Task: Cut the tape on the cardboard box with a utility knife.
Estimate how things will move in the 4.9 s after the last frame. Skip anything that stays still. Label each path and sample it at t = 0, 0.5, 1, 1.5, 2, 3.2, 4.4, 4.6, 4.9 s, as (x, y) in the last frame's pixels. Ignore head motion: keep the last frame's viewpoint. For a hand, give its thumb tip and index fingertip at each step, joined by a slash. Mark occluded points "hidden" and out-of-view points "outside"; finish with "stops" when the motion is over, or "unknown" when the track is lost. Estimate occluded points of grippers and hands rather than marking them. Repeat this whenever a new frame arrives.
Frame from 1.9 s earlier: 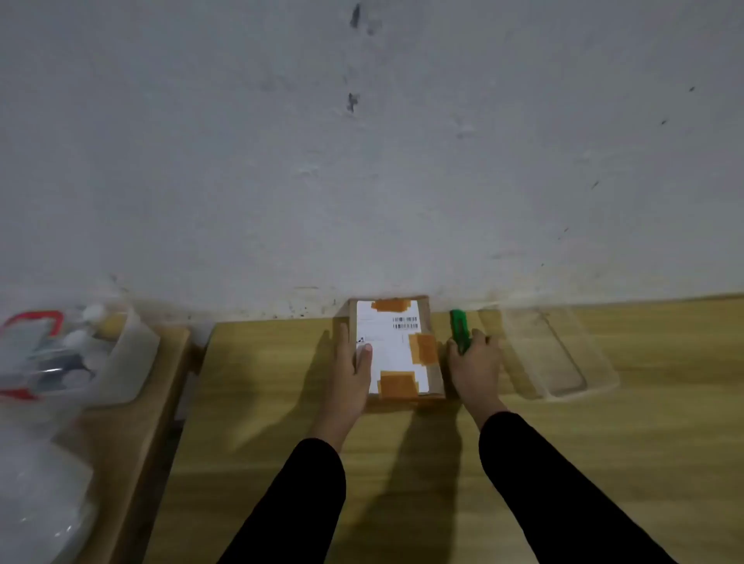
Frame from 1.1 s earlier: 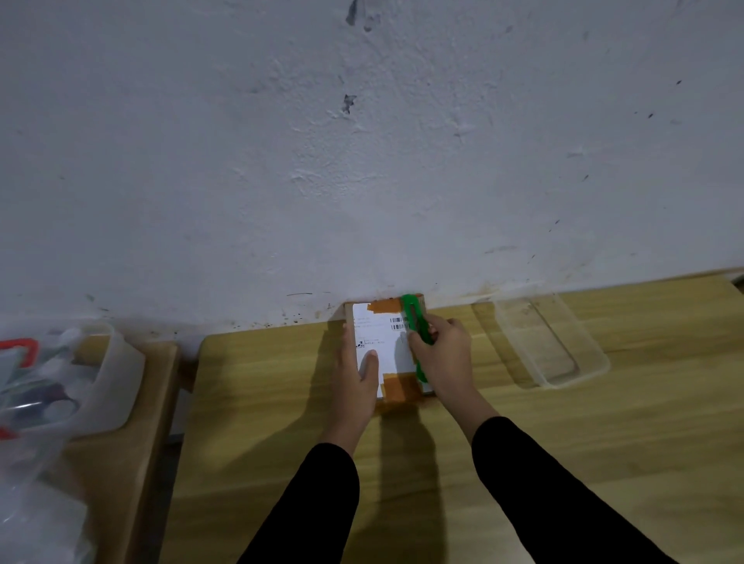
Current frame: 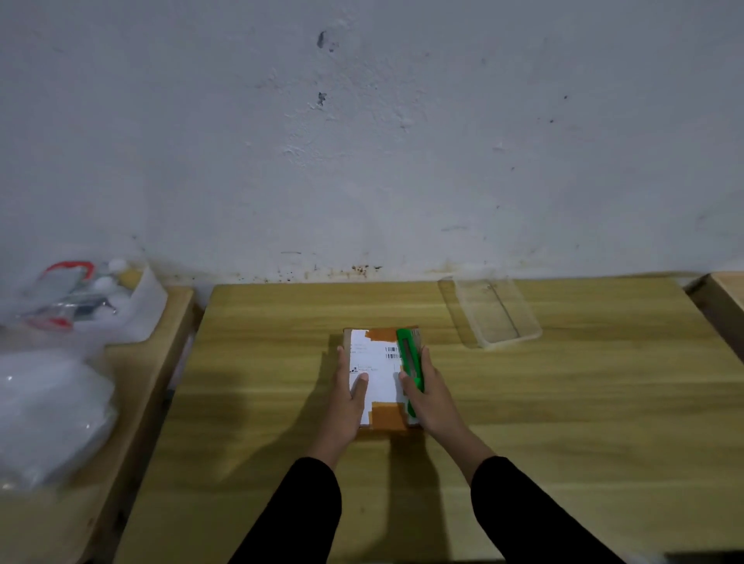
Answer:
cardboard box with white label: (384, 377) (384, 383) (363, 376) (365, 364) (367, 364) (392, 370) stops
green utility knife: (410, 365) (440, 360) (428, 337) (422, 345) (440, 374) (455, 369) (447, 370) (454, 379) (463, 412)
left hand: (368, 372)/(345, 343) (345, 399)/(321, 382) (343, 365)/(310, 346) (351, 359)/(314, 337) (350, 360)/(311, 337) (390, 391)/(354, 358) stops
right hand: (400, 369)/(427, 340) (439, 375)/(445, 344) (434, 350)/(434, 326) (430, 354)/(423, 337) (450, 382)/(440, 366) (465, 379)/(459, 358) (458, 384)/(449, 369) (469, 392)/(456, 381) (477, 423)/(457, 408)

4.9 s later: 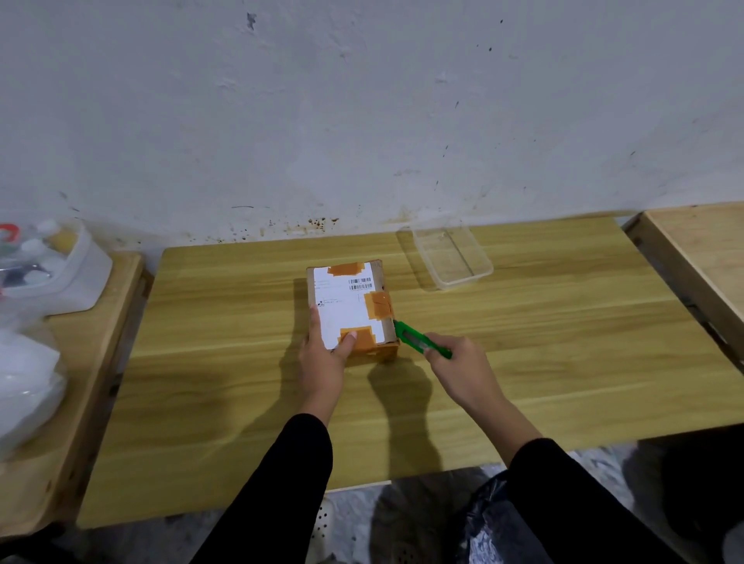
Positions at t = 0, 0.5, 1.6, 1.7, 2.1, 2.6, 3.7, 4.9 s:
cardboard box with white label: (351, 309) (362, 316) (349, 302) (349, 302) (350, 303) (347, 302) (311, 272) (313, 270)
green utility knife: (421, 341) (425, 310) (413, 292) (412, 291) (412, 297) (439, 316) (388, 248) (385, 251)
left hand: (352, 328)/(311, 304) (346, 290)/(326, 256) (341, 316)/(298, 291) (340, 316)/(298, 289) (340, 314)/(296, 291) (335, 325)/(289, 323) (272, 249)/(261, 238) (297, 299)/(275, 277)
right hand: (433, 349)/(415, 339) (435, 322)/(429, 303) (424, 300)/(417, 289) (421, 298)/(415, 286) (424, 305)/(418, 306) (442, 325)/(442, 307) (391, 259)/(398, 246) (322, 224)/(315, 218)

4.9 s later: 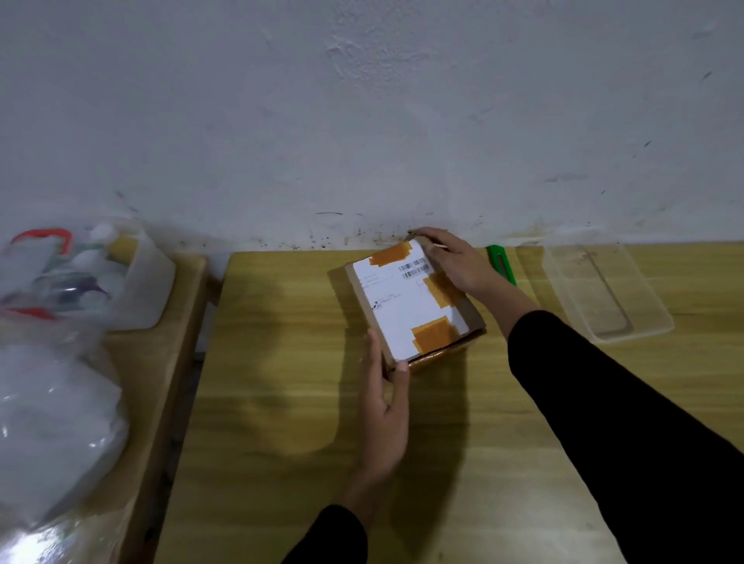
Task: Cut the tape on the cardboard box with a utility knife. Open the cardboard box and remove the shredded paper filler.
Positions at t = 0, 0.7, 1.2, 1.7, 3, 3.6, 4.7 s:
cardboard box with white label: (414, 303) (445, 405) (448, 414) (439, 375) stops
bunch of white shredded paper: hidden hidden (438, 410) (438, 410) (443, 407) (438, 408) (452, 401)
left hand: (406, 361)/(375, 324) (361, 389)/(381, 383) (373, 420)/(368, 390) (368, 413)/(362, 381) (439, 454)/(427, 350) (417, 444)/(420, 374) (422, 429)/(429, 354)
right hand: (429, 240)/(417, 228) (520, 436)/(536, 446) (517, 410)/(510, 399) (472, 289)/(496, 242) (454, 450)/(454, 365) (446, 419)/(443, 359) (464, 429)/(460, 357)

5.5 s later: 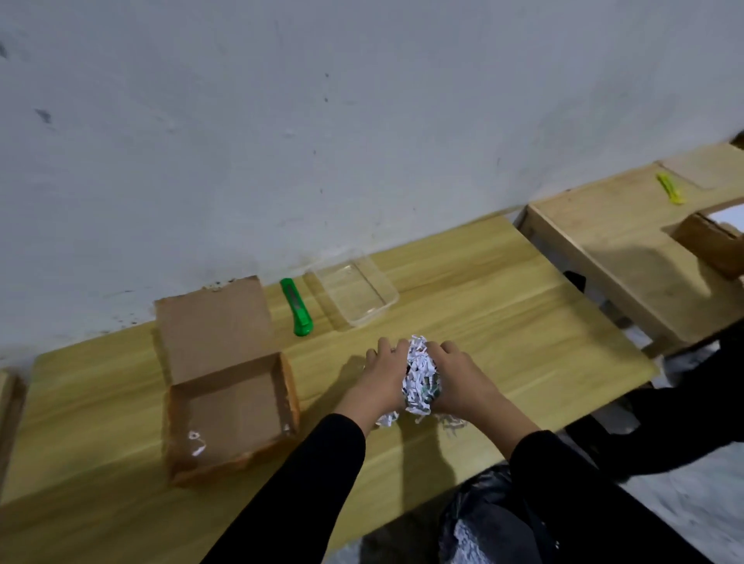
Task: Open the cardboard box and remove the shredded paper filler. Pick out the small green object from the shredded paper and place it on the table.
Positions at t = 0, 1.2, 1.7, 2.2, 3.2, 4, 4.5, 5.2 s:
bunch of white shredded paper: (420, 378) (424, 393) (420, 391) (404, 391) (404, 391) (404, 391) (404, 391) (415, 387)
small white paper scrap: (195, 443) (195, 443) (195, 443) (195, 443) (195, 443) (195, 440) (221, 397) hidden
left hand: (403, 401)/(407, 344) (430, 397)/(413, 362) (434, 409)/(414, 370) (331, 360)/(321, 338) (169, 401)/(172, 378) (169, 399)/(168, 378) (159, 398)/(162, 383) (390, 375)/(390, 350)
right hand: (421, 402)/(423, 354) (449, 384)/(439, 370) (451, 391)/(439, 381) (361, 358)/(351, 346) (251, 434)/(244, 436) (199, 437)/(192, 436) (228, 396)/(217, 399) (450, 369)/(445, 362)

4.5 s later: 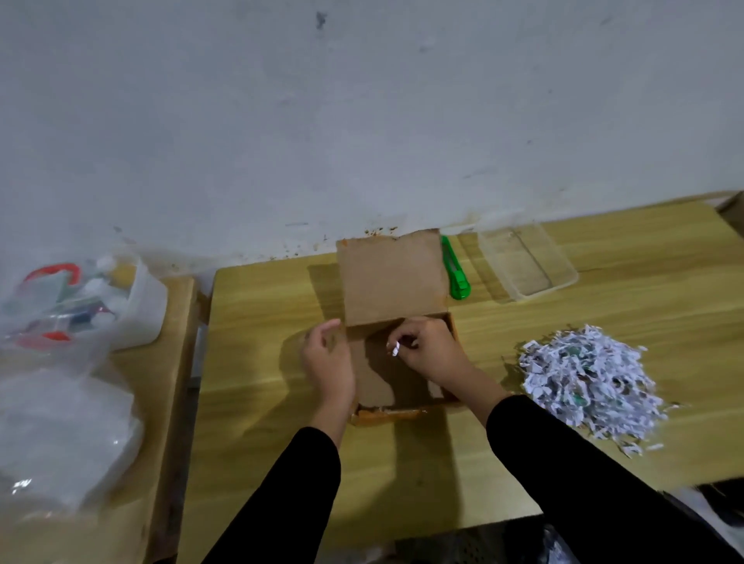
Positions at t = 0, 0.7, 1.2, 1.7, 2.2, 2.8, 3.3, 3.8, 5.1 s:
bunch of white shredded paper: (589, 383) (596, 385) (595, 385) (597, 383) (612, 388) (605, 387) stops
small mint-green pack with cardboard backing: hidden (649, 386) (649, 386) (649, 386) (649, 386) (621, 392) (629, 389) (642, 369) (580, 230)
left hand: (337, 335)/(340, 321) (573, 364)/(567, 336) (560, 354)/(556, 337) (543, 358)/(546, 342) (541, 354)/(544, 333) (558, 366)/(560, 346) (577, 388)/(547, 342) (552, 384)/(540, 345) (541, 362)/(522, 332)
right hand: (400, 348)/(390, 349) (640, 373)/(631, 364) (626, 364)/(613, 350) (586, 385)/(576, 367) (703, 392)/(695, 382) (595, 412)/(595, 370) (608, 411)/(615, 367) (626, 394)/(640, 353) (571, 235)/(577, 241)

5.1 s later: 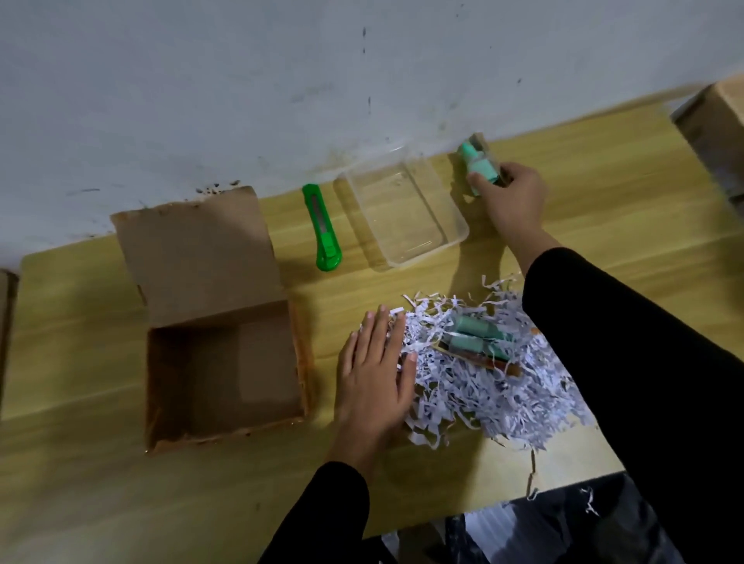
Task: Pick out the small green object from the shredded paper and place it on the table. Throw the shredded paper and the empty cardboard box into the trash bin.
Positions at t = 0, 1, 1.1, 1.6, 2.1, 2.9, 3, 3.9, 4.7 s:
bunch of white shredded paper: (486, 372) (486, 372) (486, 372) (486, 372) (486, 372) (486, 372) (486, 372) (489, 370) outside
small mint-green pack with cardboard backing: (480, 342) (480, 342) (480, 342) (476, 336) (511, 300) (489, 214) (489, 221) (483, 231) (483, 231)
left hand: (411, 350)/(398, 309) (410, 359)/(400, 315) (410, 358)/(399, 315) (409, 358)/(398, 316) (409, 356)/(398, 316) (408, 352)/(397, 316) (412, 351)/(401, 316) (479, 403)/(480, 332) (612, 534)/(656, 524)
right hand: (471, 171)/(484, 177) (520, 379)/(530, 330) (539, 379)/(546, 336) (473, 355)/(481, 314) (492, 315)/(512, 274) (472, 223)/(500, 199) (478, 229)/(506, 199) (492, 414)/(507, 326) outside/(691, 562)

